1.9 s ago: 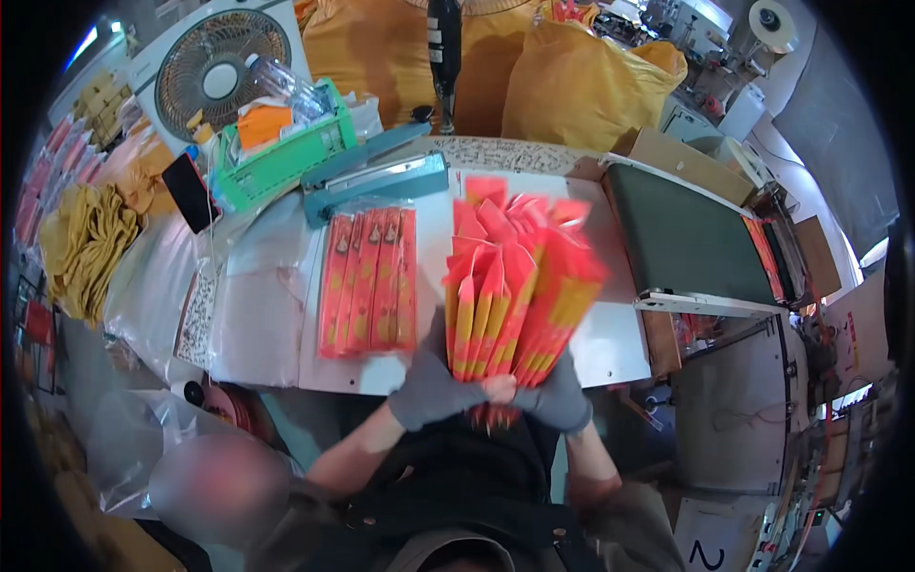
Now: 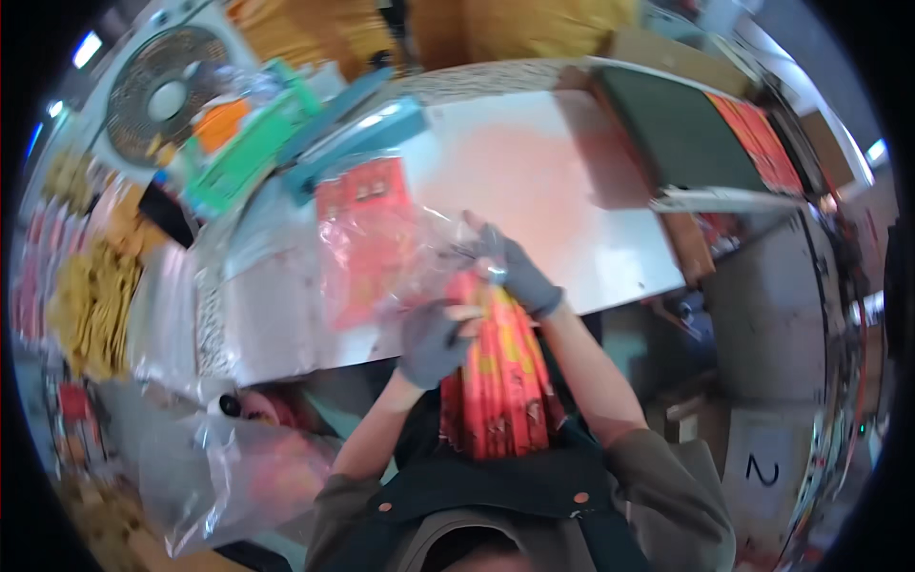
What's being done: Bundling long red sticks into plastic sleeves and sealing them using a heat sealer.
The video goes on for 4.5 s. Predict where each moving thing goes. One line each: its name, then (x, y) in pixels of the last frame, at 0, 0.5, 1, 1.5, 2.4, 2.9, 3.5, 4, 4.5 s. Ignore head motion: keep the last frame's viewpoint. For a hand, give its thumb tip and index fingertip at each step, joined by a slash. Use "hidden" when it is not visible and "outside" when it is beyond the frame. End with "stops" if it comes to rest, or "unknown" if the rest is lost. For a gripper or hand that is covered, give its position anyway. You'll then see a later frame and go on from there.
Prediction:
bundle of red stick packets: (497, 369) (490, 322) (499, 345) (455, 350) (527, 349) (562, 438) (460, 406) (413, 276) (384, 201)
clear plastic sleeve: (407, 260) (487, 295) (476, 303) (446, 325) (519, 330) (529, 418) (457, 378) (404, 242) (380, 196)
single red stick packet: hidden hidden hidden hidden (756, 319) (613, 381) hidden hidden hidden
left hand: (476, 312)/(469, 309) (403, 333)/(385, 329) (296, 236)/(302, 225) (386, 236)/(378, 241) (467, 265)/(473, 272) (526, 466)/(534, 464) (440, 350)/(409, 351) (403, 239)/(406, 225) (346, 162)/(354, 160)
right hand: (475, 264)/(458, 228) (555, 340)/(543, 295) (750, 221)/(745, 210) (698, 210)/(704, 205) (749, 304)/(733, 305) (587, 490)/(538, 419) (478, 372)/(472, 311) (383, 108)/(408, 76) (383, 78)/(394, 74)

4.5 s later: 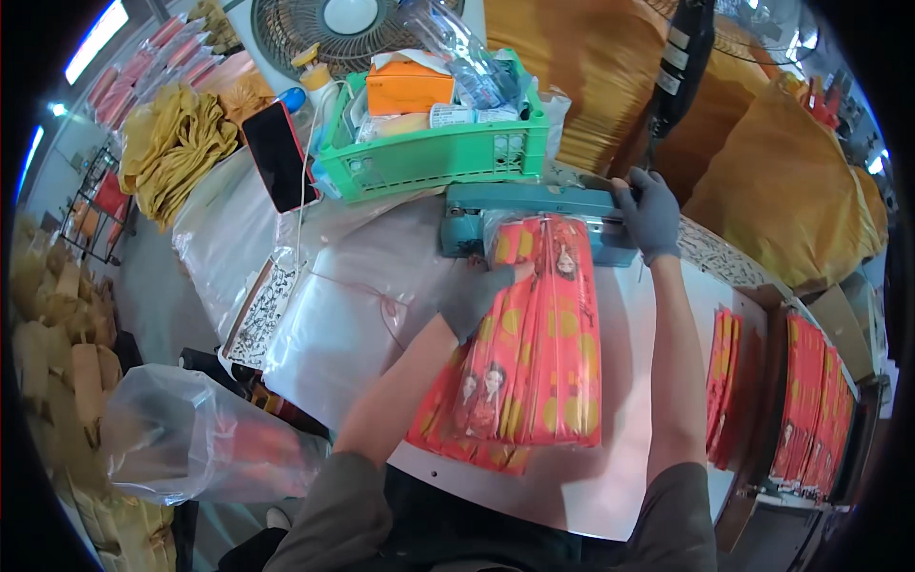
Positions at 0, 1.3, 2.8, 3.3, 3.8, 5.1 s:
bundle of red stick packets: (535, 336) (243, 428) hidden hidden hidden hidden
sealed pack of red stick packets: (446, 408) (289, 447) hidden hidden hidden hidden
bundle of red stick packets: (808, 403) (808, 403) (747, 371) (664, 355) (581, 427) (528, 531)
clear plastic sleeve: (535, 326) (233, 407) hidden hidden hidden hidden
left hand: (524, 264)/(530, 256) (178, 406)/(185, 368) (570, 404)/(582, 364) (679, 338)/(674, 294) (603, 442)/(605, 420) (549, 514)/(569, 478)
right hand: (616, 180)/(626, 181) (275, 409)/(265, 368) (816, 412)/(828, 417) (727, 364)/(754, 354) (645, 481)/(666, 440) (560, 523)/(543, 499)

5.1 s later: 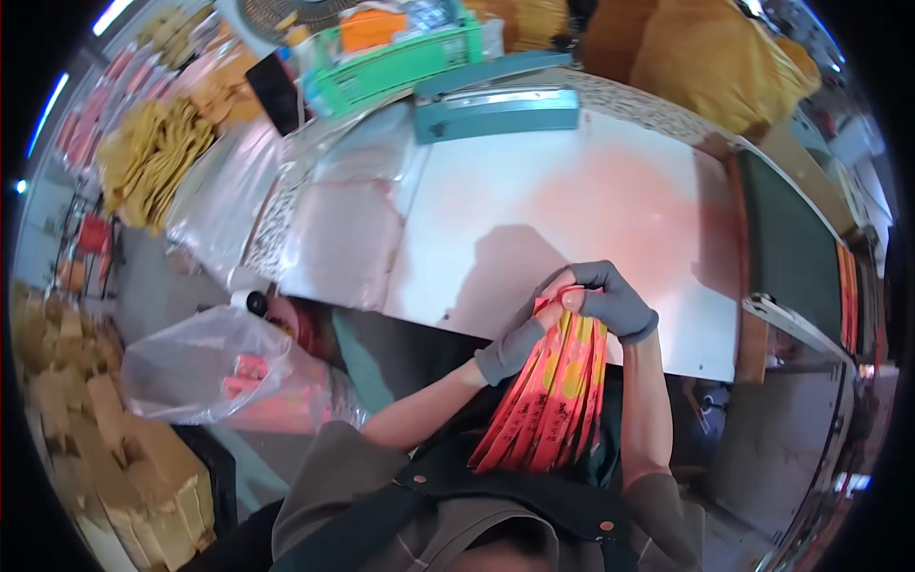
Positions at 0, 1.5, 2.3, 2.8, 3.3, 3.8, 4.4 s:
bundle of red stick packets: (550, 389) (531, 375) (615, 230) (555, 215) (522, 175) (517, 178) (477, 218)
clear plastic sleeve: hidden (511, 305) (595, 219) (551, 200) (517, 177) (510, 176) (472, 208)
left hand: (558, 317)/(567, 291) (491, 413)/(478, 394) (537, 165)/(542, 131) (556, 188)/(560, 171) (488, 134)/(492, 126) (478, 144)/(489, 144) (526, 190)/(535, 151)
right hand: (566, 301)/(545, 292) (560, 380)/(549, 334) (665, 182)/(685, 151) (546, 69)/(575, 56) (541, 68)/(553, 67) (537, 65)/(550, 65) (662, 358)/(670, 351)

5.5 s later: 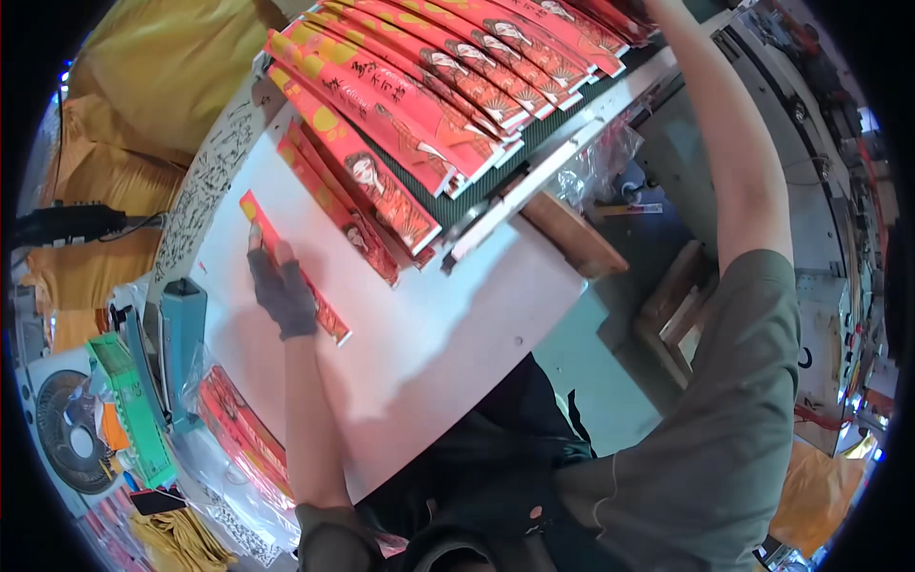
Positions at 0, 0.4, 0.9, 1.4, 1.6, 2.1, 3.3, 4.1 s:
bundle of red stick packets: (443, 86) (329, 204) (305, 243) (410, 470) (326, 443) outside (381, 508) (399, 487)
clear plastic sleeve: hidden hidden hidden hidden hidden hidden (267, 490) (344, 451)
left hand: (278, 244)/(255, 229) (242, 262)/(227, 248) (248, 256)/(255, 240) (411, 494)/(399, 454) (380, 505)/(354, 456) outside/(240, 518) (296, 489)/(300, 488) (425, 516)/(403, 518)
right hand: outside (272, 180)/(325, 126) (269, 232)/(317, 164) (430, 504)/(413, 415) (396, 524)/(347, 443) outside/(249, 555) (312, 492)/(305, 476) (432, 502)/(404, 452)

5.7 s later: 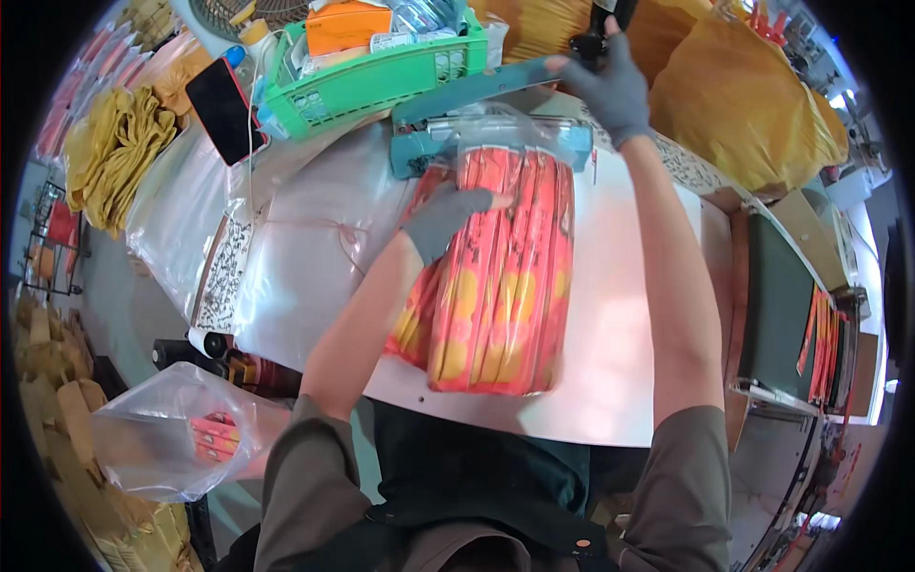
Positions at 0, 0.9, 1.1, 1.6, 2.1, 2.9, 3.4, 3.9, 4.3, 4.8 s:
bundle of red stick packets: (417, 293) (417, 293) (403, 348) (195, 418) (183, 441) hidden hidden hidden hidden hidden
bundle of red stick packets: (500, 272) (481, 257) (459, 272) (230, 340) (186, 424) hidden hidden hidden hidden hidden
clear plastic sleeve: (417, 289) (417, 289) (400, 350) (189, 424) (181, 443) hidden hidden hidden hidden hidden
clear plastic sleeve: (503, 253) (483, 243) (459, 256) (219, 322) (184, 422) hidden hidden hidden hidden hidden
large clear plastic bag: (186, 433) (186, 433) (186, 433) (180, 446) (179, 442) (202, 498) (279, 494) hidden hidden hidden
left hand: (500, 201)/(500, 191) (463, 176)/(439, 179) (439, 225)/(420, 185) (151, 381)/(134, 354) (117, 429)/(107, 402) (117, 479)/(103, 470) unknown
right hand: (555, 67)/(596, 34) (541, 160)/(574, 113) (508, 252)/(513, 215) (257, 315)/(246, 291) (211, 444)/(198, 406) (178, 477)/(178, 469) (463, 401)/(465, 389) (634, 475)/(628, 468) (658, 436)/(654, 435) (645, 427)/(649, 427)

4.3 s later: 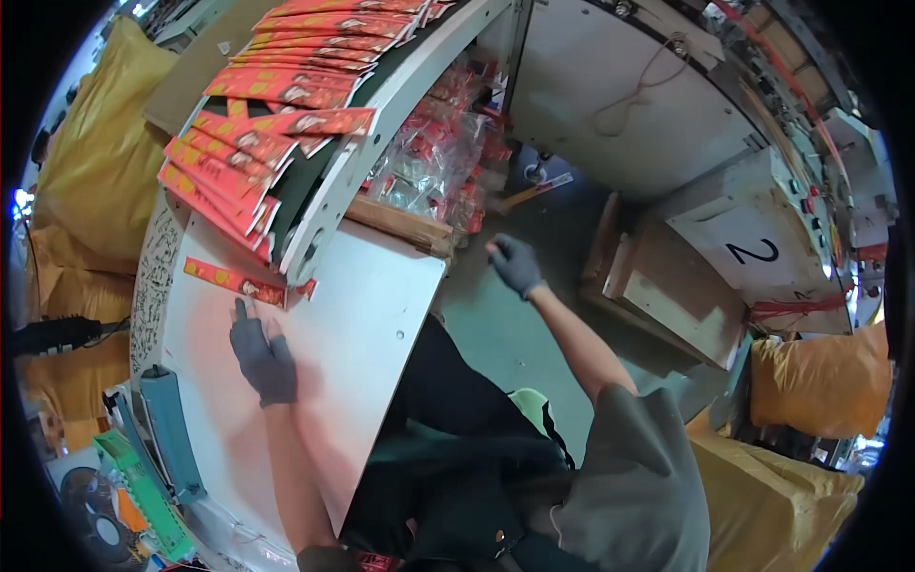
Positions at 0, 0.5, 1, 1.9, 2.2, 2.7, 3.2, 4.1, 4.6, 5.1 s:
pink chopstick wrapper: (538, 189) (538, 189) (551, 224) (464, 476) outside (406, 508) (592, 426) (526, 359) hidden hidden
pair of wooden chopsticks: hidden hidden hidden (464, 419) (367, 479) (428, 377) (581, 318) hidden hidden hidden
left hand: (269, 324)/(246, 301) (333, 321)/(303, 301) (326, 347)/(298, 327) (430, 459)/(419, 439) (410, 537)/(435, 533) (418, 490)/(437, 483) (532, 438)/(533, 401) (425, 394)/(423, 388) unknown
right hand: (483, 251)/(485, 251) (512, 211)/(516, 202) (503, 228)/(504, 217) (482, 408)/(475, 403) (373, 502)/(387, 506) (428, 373)/(404, 376) (616, 299)/(570, 300) (795, 94)/(796, 75) (732, 53)/(736, 32) (266, 100)/(263, 50)

